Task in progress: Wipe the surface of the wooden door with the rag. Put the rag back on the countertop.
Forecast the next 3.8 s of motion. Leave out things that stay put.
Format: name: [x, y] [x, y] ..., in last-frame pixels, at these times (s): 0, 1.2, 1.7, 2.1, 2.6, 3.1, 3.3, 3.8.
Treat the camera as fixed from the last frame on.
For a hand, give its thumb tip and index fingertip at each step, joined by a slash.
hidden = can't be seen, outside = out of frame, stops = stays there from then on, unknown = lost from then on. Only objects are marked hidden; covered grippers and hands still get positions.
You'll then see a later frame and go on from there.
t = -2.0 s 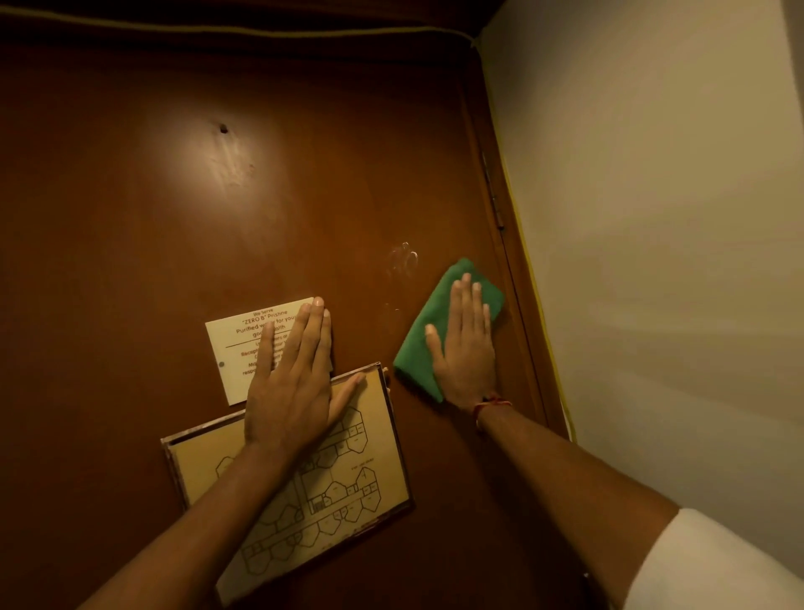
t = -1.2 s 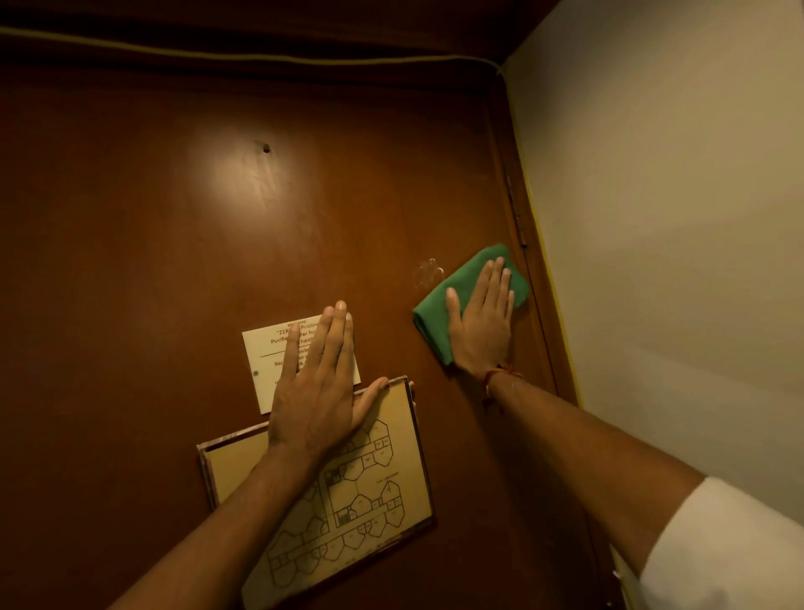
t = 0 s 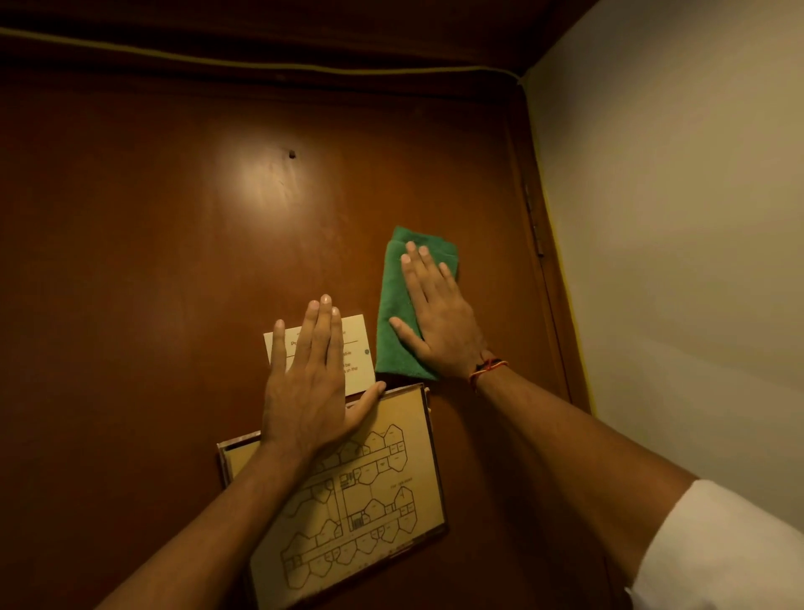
folded green rag: [415, 303] [497, 408] [436, 303] [463, 276] [501, 354] [464, 336] [472, 344] outside
left hand: [383, 381]/[331, 311] [387, 366]/[337, 307] [383, 364]/[338, 309] [377, 363]/[337, 307] [391, 363]/[343, 302] [418, 353]/[378, 308] [451, 375]/[435, 339] outside
right hand: [393, 313]/[412, 257] [480, 409]/[518, 380] [419, 314]/[448, 270] [445, 275]/[486, 248] [486, 357]/[521, 328] [446, 342]/[477, 301] [487, 339]/[477, 293] outside

